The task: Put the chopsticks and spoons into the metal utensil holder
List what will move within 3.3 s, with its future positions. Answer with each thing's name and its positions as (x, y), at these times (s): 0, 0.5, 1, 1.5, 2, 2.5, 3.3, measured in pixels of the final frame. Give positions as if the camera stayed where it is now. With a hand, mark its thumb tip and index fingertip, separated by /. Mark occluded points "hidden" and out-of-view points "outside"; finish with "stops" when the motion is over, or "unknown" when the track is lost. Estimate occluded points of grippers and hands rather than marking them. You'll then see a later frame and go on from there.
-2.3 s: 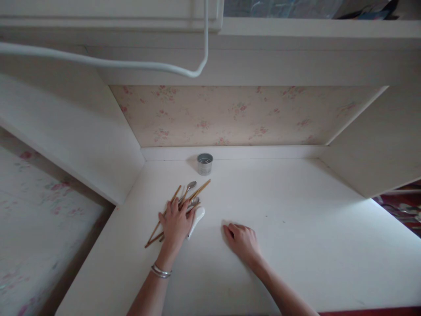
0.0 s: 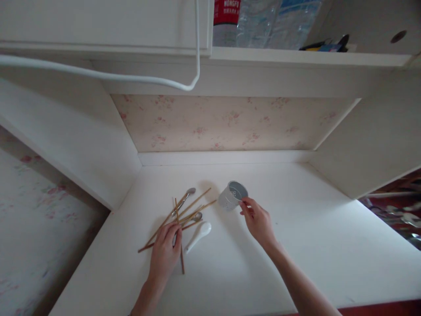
metal utensil holder: (233, 196) (234, 209) (233, 210) (233, 210) (232, 209) (226, 212) (225, 215)
brown wooden chopstick: (180, 235) (180, 235) (180, 235) (180, 235) (180, 235) (178, 235) (224, 193)
left hand: (180, 232)/(182, 227) (181, 238)/(183, 235) (179, 236)/(180, 235) (178, 235)/(179, 235) (181, 229)/(176, 236) (179, 228)/(177, 235) (224, 196)/(224, 197)
right hand: (242, 204)/(239, 202) (241, 223)/(240, 216) (245, 226)/(245, 226) (240, 228)/(246, 221) (223, 216)/(235, 204) (219, 222)/(231, 207) (219, 227)/(227, 208)

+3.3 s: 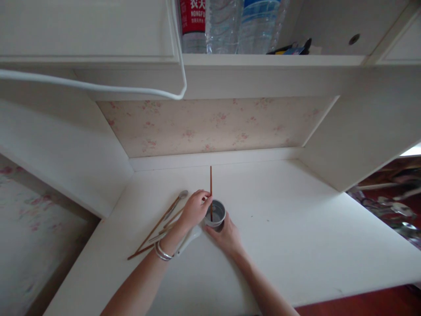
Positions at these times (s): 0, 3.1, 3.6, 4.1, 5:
metal utensil holder: (215, 216) hidden (224, 220) (222, 222) (222, 223)
brown wooden chopstick: (211, 193) (221, 202) stops
light wooden chopstick: hidden hidden (181, 184) (237, 188) (227, 202)

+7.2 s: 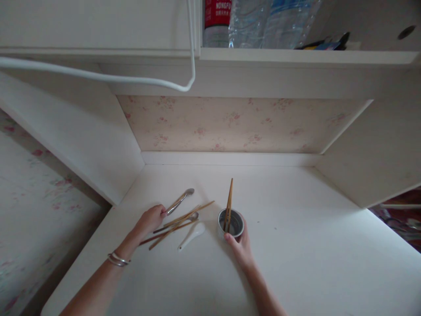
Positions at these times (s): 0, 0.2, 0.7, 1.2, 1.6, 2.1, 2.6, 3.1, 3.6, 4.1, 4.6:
light wooden chopstick: (164, 213) (165, 205) (216, 184) (224, 202) (226, 203) (224, 200) (204, 184) (202, 182) (223, 196) (226, 203) (228, 203)
left hand: (165, 213)/(165, 216) (166, 206)/(168, 208) (218, 188)/(218, 186) (225, 209)/(225, 209) (226, 209)/(228, 209) (225, 207)/(225, 207) (202, 181)/(203, 176) (218, 187)/(219, 185) (227, 199)/(227, 203) (229, 207)/(229, 214) (231, 219)/(227, 203)

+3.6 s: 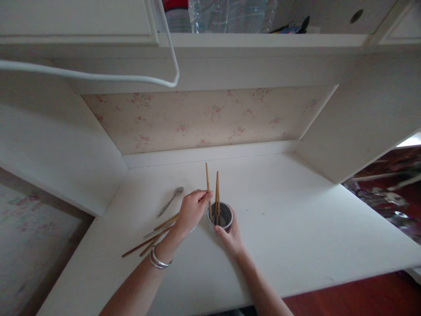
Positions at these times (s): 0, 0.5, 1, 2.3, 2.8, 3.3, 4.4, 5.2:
light wooden chopstick: (209, 190) (213, 197) (215, 197) hidden hidden hidden hidden hidden
light wooden chopstick: (162, 234) (162, 234) (162, 234) (158, 233) (154, 225) (210, 190) (217, 201) (219, 202)
left hand: (212, 193)/(214, 197) (216, 201)/(217, 207) (218, 213)/(215, 197) unknown
right hand: (215, 226)/(222, 205) (215, 227)/(222, 205) (216, 227)/(222, 205) (169, 230)/(168, 229) (158, 230)/(156, 223) (212, 200)/(213, 192) (220, 199)/(217, 201) (218, 220)/(223, 200)

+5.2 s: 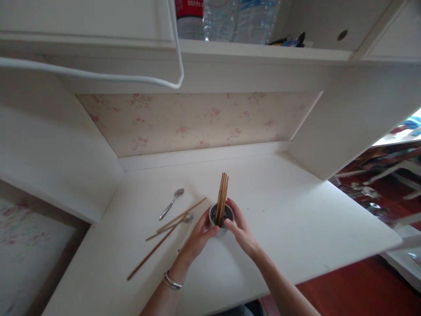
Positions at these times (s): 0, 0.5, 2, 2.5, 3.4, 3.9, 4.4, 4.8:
light wooden chopstick: (182, 215) (182, 215) (214, 178) (218, 195) (218, 197) hidden hidden hidden
left hand: (218, 227)/(216, 206) (199, 213)/(202, 210) (214, 168)/(214, 169) (220, 188)/(219, 188) (224, 212)/(217, 197) (231, 231)/(220, 207) (229, 234)/(219, 210) (230, 236)/(219, 209)
right hand: (224, 219)/(227, 199) (217, 230)/(224, 208) (219, 233)/(223, 208) (218, 232)/(224, 207) (224, 231)/(220, 203) (232, 229)/(230, 201) (163, 252)/(165, 253) (156, 245)/(158, 247)

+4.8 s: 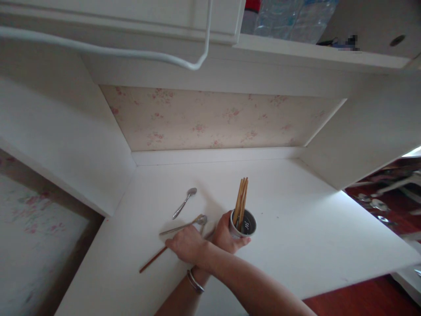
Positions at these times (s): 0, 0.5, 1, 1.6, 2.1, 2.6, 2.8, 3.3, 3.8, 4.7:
metal utensil holder: (242, 225) (242, 223) (242, 224) (243, 225) (244, 227) (241, 226) (242, 227) (246, 226) (239, 213) (240, 216)
brown wooden chopstick: (170, 244) (171, 235) (277, 198) (283, 187) (267, 200) (264, 206) (266, 206) (273, 203) stops
long metal spoon: (184, 226) (184, 226) (184, 226) (184, 226) (184, 226) (184, 226) (184, 226) (184, 226) (185, 223) (189, 205)
right hand: (174, 244)/(174, 247) (175, 237)/(169, 233) (266, 215)/(274, 189) (272, 195)/(266, 193) (255, 206)/(250, 206) (250, 209)/(243, 208) (250, 207)/(242, 208) (240, 238)/(250, 206) (232, 223)/(241, 201) (234, 226)/(240, 204)

